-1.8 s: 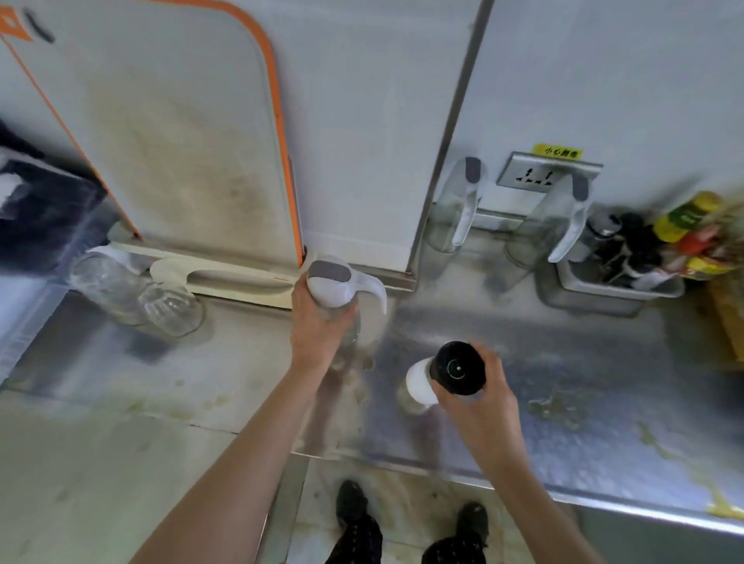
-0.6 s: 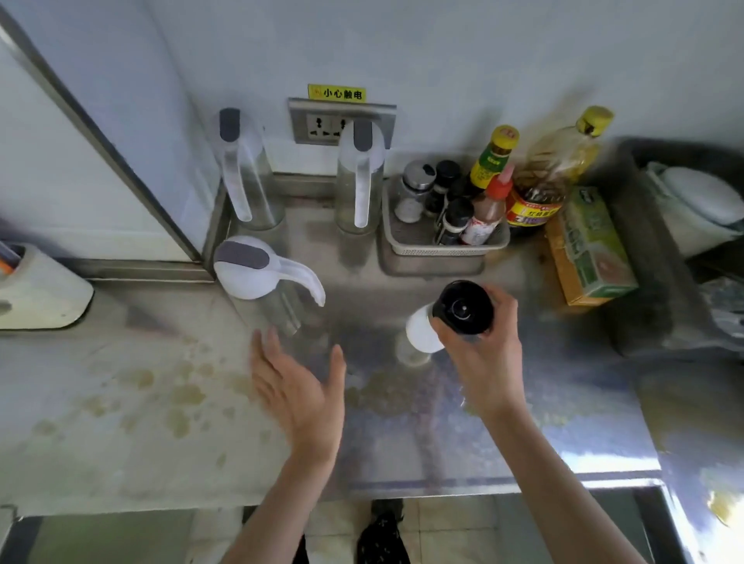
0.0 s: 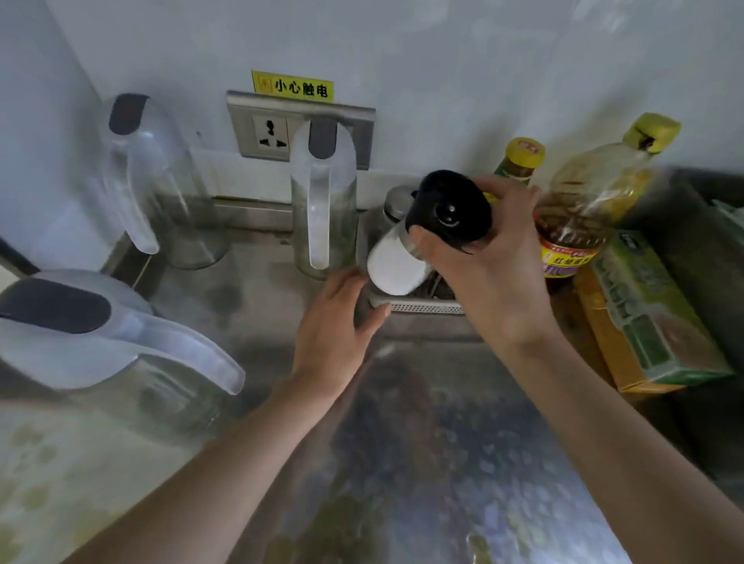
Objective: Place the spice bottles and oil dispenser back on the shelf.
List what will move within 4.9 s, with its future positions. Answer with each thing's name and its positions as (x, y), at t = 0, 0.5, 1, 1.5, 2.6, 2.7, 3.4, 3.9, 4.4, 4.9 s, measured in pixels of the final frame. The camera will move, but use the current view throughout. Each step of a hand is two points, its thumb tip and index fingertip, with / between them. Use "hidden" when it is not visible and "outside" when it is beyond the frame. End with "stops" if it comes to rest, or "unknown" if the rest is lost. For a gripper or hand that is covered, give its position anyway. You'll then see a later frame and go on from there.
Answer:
glass oil dispenser with white lid and handle: (116, 355) (116, 355) (116, 355) (116, 355) (217, 220) (217, 207) (232, 187) stops
salt grinder with black cap: (425, 233) (415, 239) (406, 247) (403, 253) stops
left hand: (387, 299)/(371, 273) (379, 289)/(368, 274) (379, 291)/(368, 272) (338, 444)/(338, 422) (141, 226)/(91, 178) (148, 215)/(103, 165) (145, 206)/(122, 166) (141, 206)/(120, 163) (137, 209)/(118, 162) (143, 277)/(114, 226)
right hand: (408, 232)/(460, 184) (397, 229)/(435, 191) (401, 271)/(422, 201) (377, 289)/(380, 243) (217, 235)/(225, 257) (214, 220)/(222, 244) (202, 185)/(250, 180) (304, 200)/(332, 194) (306, 202)/(335, 196) (277, 268)/(333, 229)

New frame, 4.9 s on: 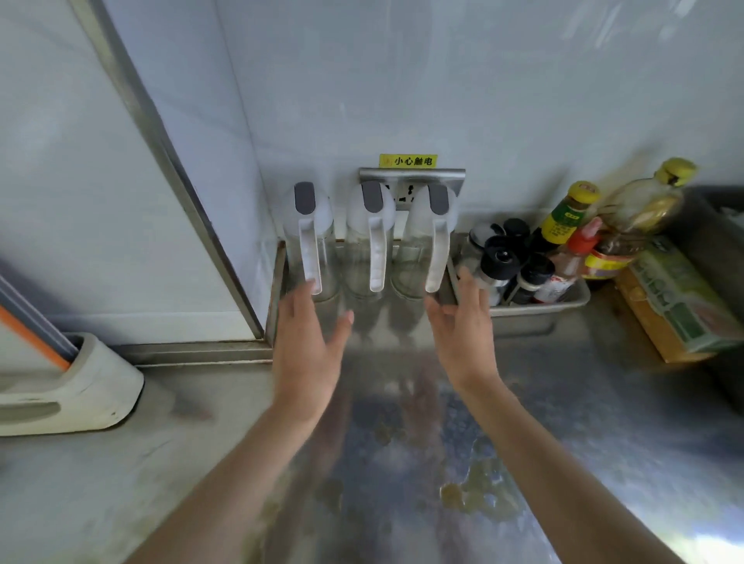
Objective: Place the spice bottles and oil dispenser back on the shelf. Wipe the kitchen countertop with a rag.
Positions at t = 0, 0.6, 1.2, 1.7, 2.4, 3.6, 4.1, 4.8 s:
left hand: (346, 310)/(316, 277) outside outside outside outside unknown
right hand: (428, 294)/(457, 262) outside outside outside outside unknown

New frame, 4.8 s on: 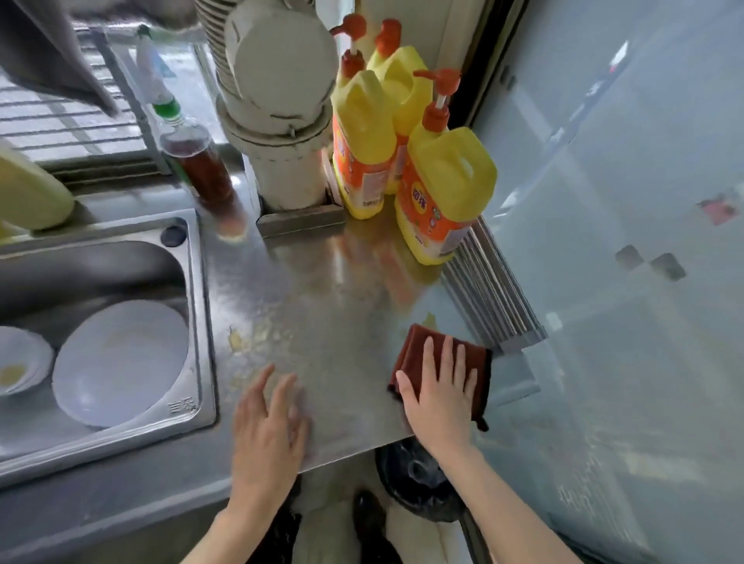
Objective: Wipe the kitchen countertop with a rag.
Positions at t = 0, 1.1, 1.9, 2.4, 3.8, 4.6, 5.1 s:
reddish-brown rag with black trim: (442, 370) (400, 356) (387, 281) (357, 309) (296, 300) (312, 304) (305, 340)
left hand: (295, 413)/(293, 380) (276, 406)/(267, 386) (271, 402)/(268, 381) (269, 400)/(267, 380) (275, 407)/(268, 381) (217, 419)/(203, 388) (212, 428)/(202, 389)
right hand: (401, 367)/(429, 342) (378, 372)/(370, 340) (366, 292)/(365, 261) (339, 331)/(331, 302) (272, 321)/(269, 282) (284, 307)/(290, 270) (285, 323)/(283, 295)

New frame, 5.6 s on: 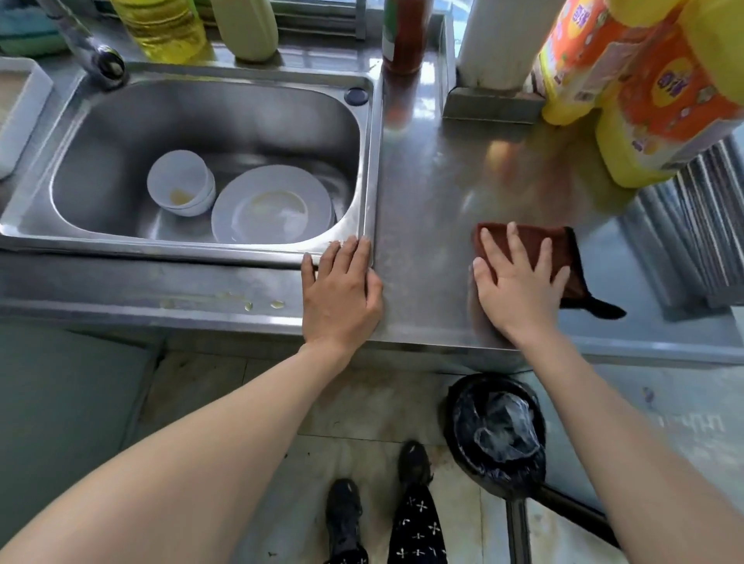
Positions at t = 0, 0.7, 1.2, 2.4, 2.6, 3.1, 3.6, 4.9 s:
reddish-brown rag with black trim: (529, 267) (493, 312) (487, 311) (507, 264) (490, 282) (471, 263) (461, 242) (425, 176)
left hand: (369, 272)/(364, 238) (368, 273)/(362, 237) (369, 274)/(362, 237) (371, 273)/(363, 239) (378, 276)/(368, 243) (519, 243)/(501, 206) (508, 243)/(498, 202) (468, 166)/(447, 131)
right hand: (478, 259)/(484, 229) (443, 327)/(442, 289) (436, 317)/(441, 276) (467, 267)/(473, 232) (440, 283)/(447, 247) (564, 268)/(560, 234) (555, 274)/(554, 242) (512, 198)/(509, 170)

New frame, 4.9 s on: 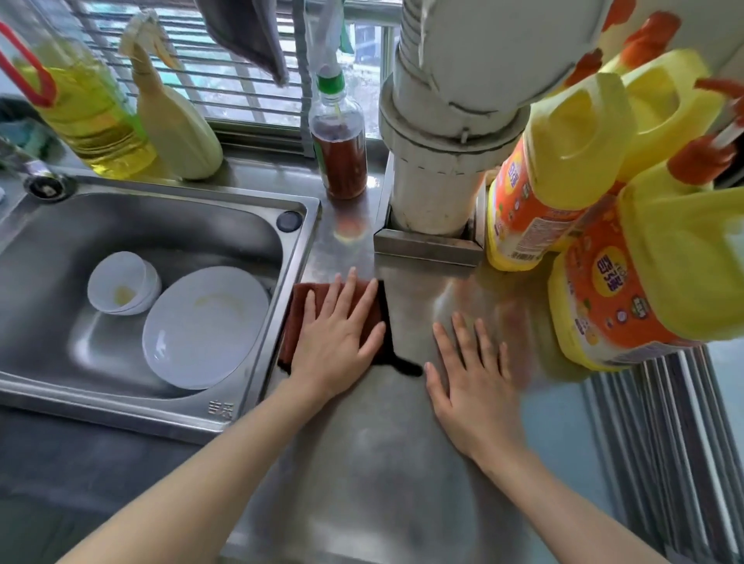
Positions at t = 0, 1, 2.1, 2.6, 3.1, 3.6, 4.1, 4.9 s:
reddish-brown rag with black trim: (337, 326) (88, 469) outside outside (50, 433) (13, 431) (137, 434) (151, 449)
left hand: (382, 322)/(370, 274) (126, 466)/(110, 415) outside outside outside outside (11, 456)/(25, 383) (37, 445)/(58, 388)
right hand: (431, 364)/(439, 322) (242, 459)/(275, 397) (138, 449)/(175, 397) (85, 454)/(117, 396) outside/(47, 373) outside/(8, 374) (88, 450)/(126, 390) (90, 455)/(144, 397)

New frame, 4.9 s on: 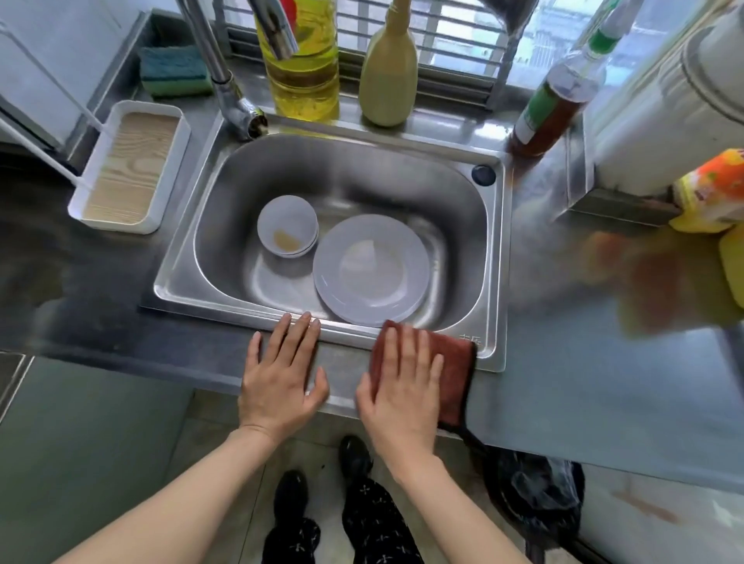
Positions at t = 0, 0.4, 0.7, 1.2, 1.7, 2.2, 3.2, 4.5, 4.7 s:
reddish-brown rag with black trim: (424, 372) (438, 380) (274, 353) (185, 335) (158, 322) (118, 303) (41, 269) outside outside
left hand: (319, 368)/(314, 322) (232, 359)/(223, 317) (110, 354)/(98, 317) (39, 360)/(31, 322) (27, 364)/(31, 323) outside/(4, 332) outside outside outside
right hand: (368, 377)/(397, 331) (384, 363)/(426, 333) (230, 375)/(242, 321) (136, 340)/(166, 293) (118, 336)/(135, 289) (78, 316)/(95, 271) outside/(11, 247) outside outside

